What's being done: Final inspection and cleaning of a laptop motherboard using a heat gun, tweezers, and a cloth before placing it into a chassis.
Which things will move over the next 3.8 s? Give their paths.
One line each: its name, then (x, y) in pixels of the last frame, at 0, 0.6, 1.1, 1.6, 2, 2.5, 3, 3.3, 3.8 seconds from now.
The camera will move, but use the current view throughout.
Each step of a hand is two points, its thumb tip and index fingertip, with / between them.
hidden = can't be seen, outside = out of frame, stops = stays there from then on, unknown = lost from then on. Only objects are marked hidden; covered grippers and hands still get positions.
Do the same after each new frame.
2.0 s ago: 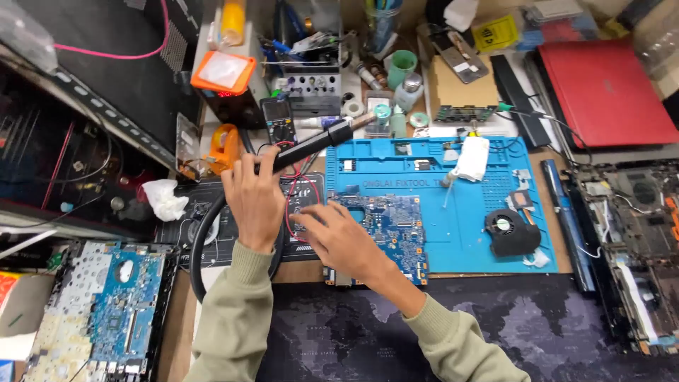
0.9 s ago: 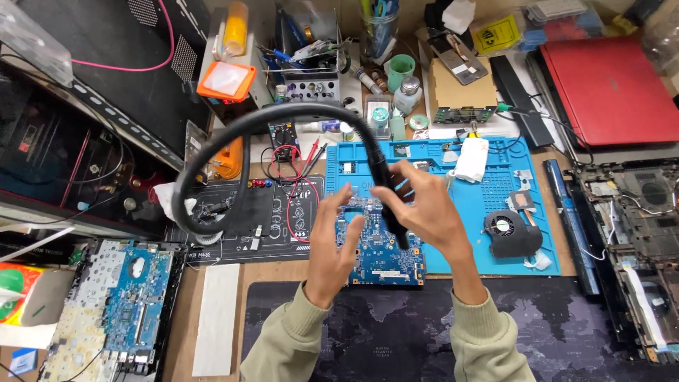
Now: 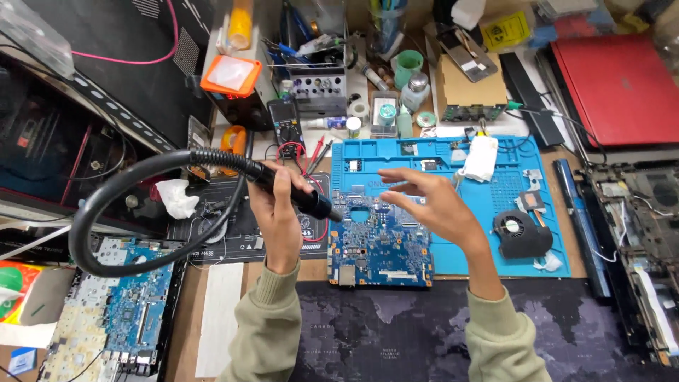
black hot air gun with hose: (289, 191) (275, 162) (260, 158) (257, 158) (272, 159) (327, 185) (365, 185) stops
metal tweezers: hidden hidden hidden (344, 86) (407, 158) (440, 201) (423, 210) stops
left hand: (283, 169)/(284, 170) (255, 137)/(258, 139) (241, 139)/(244, 139) (237, 138)/(240, 138) (248, 138)/(252, 138) (318, 180)/(329, 171) (371, 178)/(376, 169) (378, 179)/(377, 156) (377, 182)/(378, 161)
right hand: (382, 196)/(378, 171) (389, 175)/(384, 164) (350, 117)/(332, 105) (359, 103)/(336, 90) (407, 150)/(407, 139) (431, 205)/(426, 197) (411, 211)/(411, 206) stops

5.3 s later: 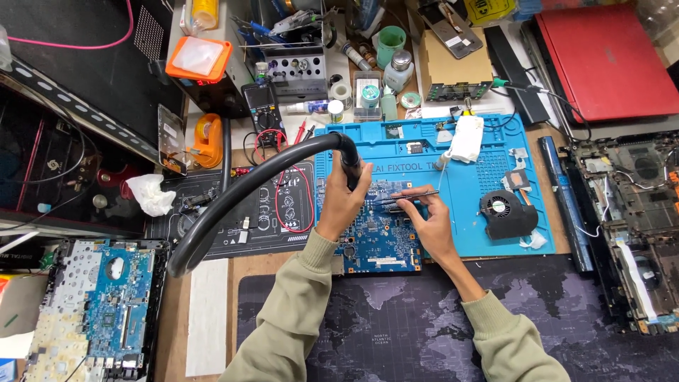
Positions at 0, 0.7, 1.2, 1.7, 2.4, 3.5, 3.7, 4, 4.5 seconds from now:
left hand: (371, 168)/(355, 136) (370, 167)/(356, 138) (367, 168)/(356, 142) (367, 168)/(350, 136) (365, 167)/(360, 151) (372, 168)/(360, 141) stops

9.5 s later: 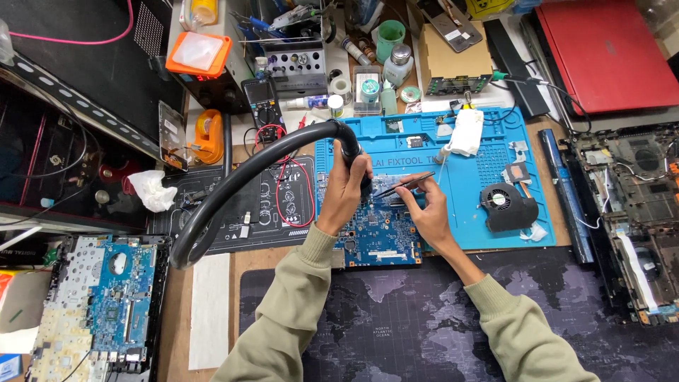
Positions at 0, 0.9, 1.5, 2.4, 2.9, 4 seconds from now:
black hot air gun with hose: (353, 154) (351, 154) (350, 153) (350, 154) (350, 154) (338, 155)
metal tweezers: (404, 184) (403, 185) (403, 186) (402, 188) (399, 190) (416, 168)
left hand: (362, 158)/(365, 145) (357, 155)/(362, 140) (357, 152)/(363, 145) (357, 155)/(362, 143) (358, 155)/(363, 148) (340, 154)/(346, 138)
right hand: (399, 187)/(400, 182) (398, 187)/(399, 182) (398, 188)/(399, 183) (396, 190)/(397, 185) (394, 192)/(394, 186) (408, 170)/(409, 166)

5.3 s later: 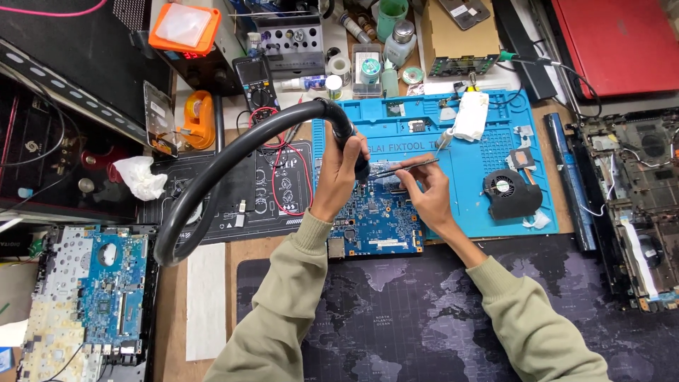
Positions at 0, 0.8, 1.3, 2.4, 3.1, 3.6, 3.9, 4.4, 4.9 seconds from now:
metal tweezers: (405, 168) (401, 173) (400, 173) (401, 173) (418, 115) (411, 114) stops
left hand: (355, 137)/(361, 124) (351, 137)/(358, 129) (352, 139)/(359, 132) (353, 140)/(359, 123) (346, 141)/(352, 124) (342, 141)/(349, 127) stops
right hand: (401, 170)/(400, 165) (393, 175)/(394, 169) (394, 175)/(394, 168) (393, 175)/(393, 167) (417, 116)/(418, 112) (410, 115)/(411, 110) (410, 114)/(411, 109) (406, 108)/(406, 103) (405, 111)/(405, 104)

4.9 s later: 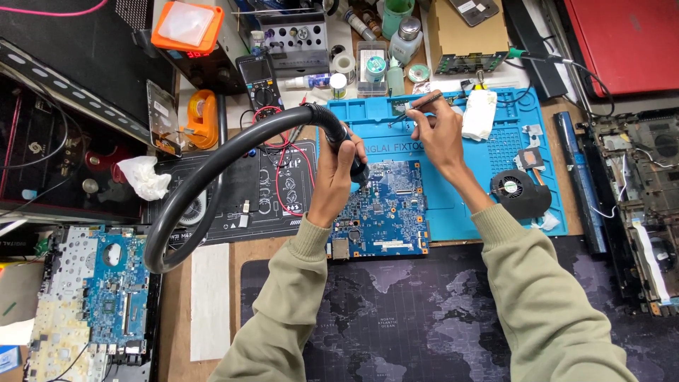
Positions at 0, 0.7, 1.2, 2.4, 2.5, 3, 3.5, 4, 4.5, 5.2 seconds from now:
metal tweezers: (415, 109) (419, 106) (421, 192) (376, 222) (376, 222) (376, 223) (376, 223) (375, 222) (377, 221) (397, 150)
left hand: (347, 140)/(356, 127) (347, 141)/(355, 124) (348, 141)/(353, 121) (358, 144)/(352, 111) (357, 144)/(351, 112) (358, 144)/(357, 116) (357, 143)/(362, 125) (357, 142)/(363, 126) (345, 142)/(353, 129) (340, 144)/(346, 126)
right hand: (412, 110)/(412, 104) (416, 109)/(417, 102) (412, 188)/(413, 186) (366, 216)/(373, 221) (366, 216)/(373, 221) (365, 215)/(372, 222) (365, 215)/(372, 221) (365, 215)/(371, 218) (367, 216)/(374, 219) (390, 148)/(396, 152)

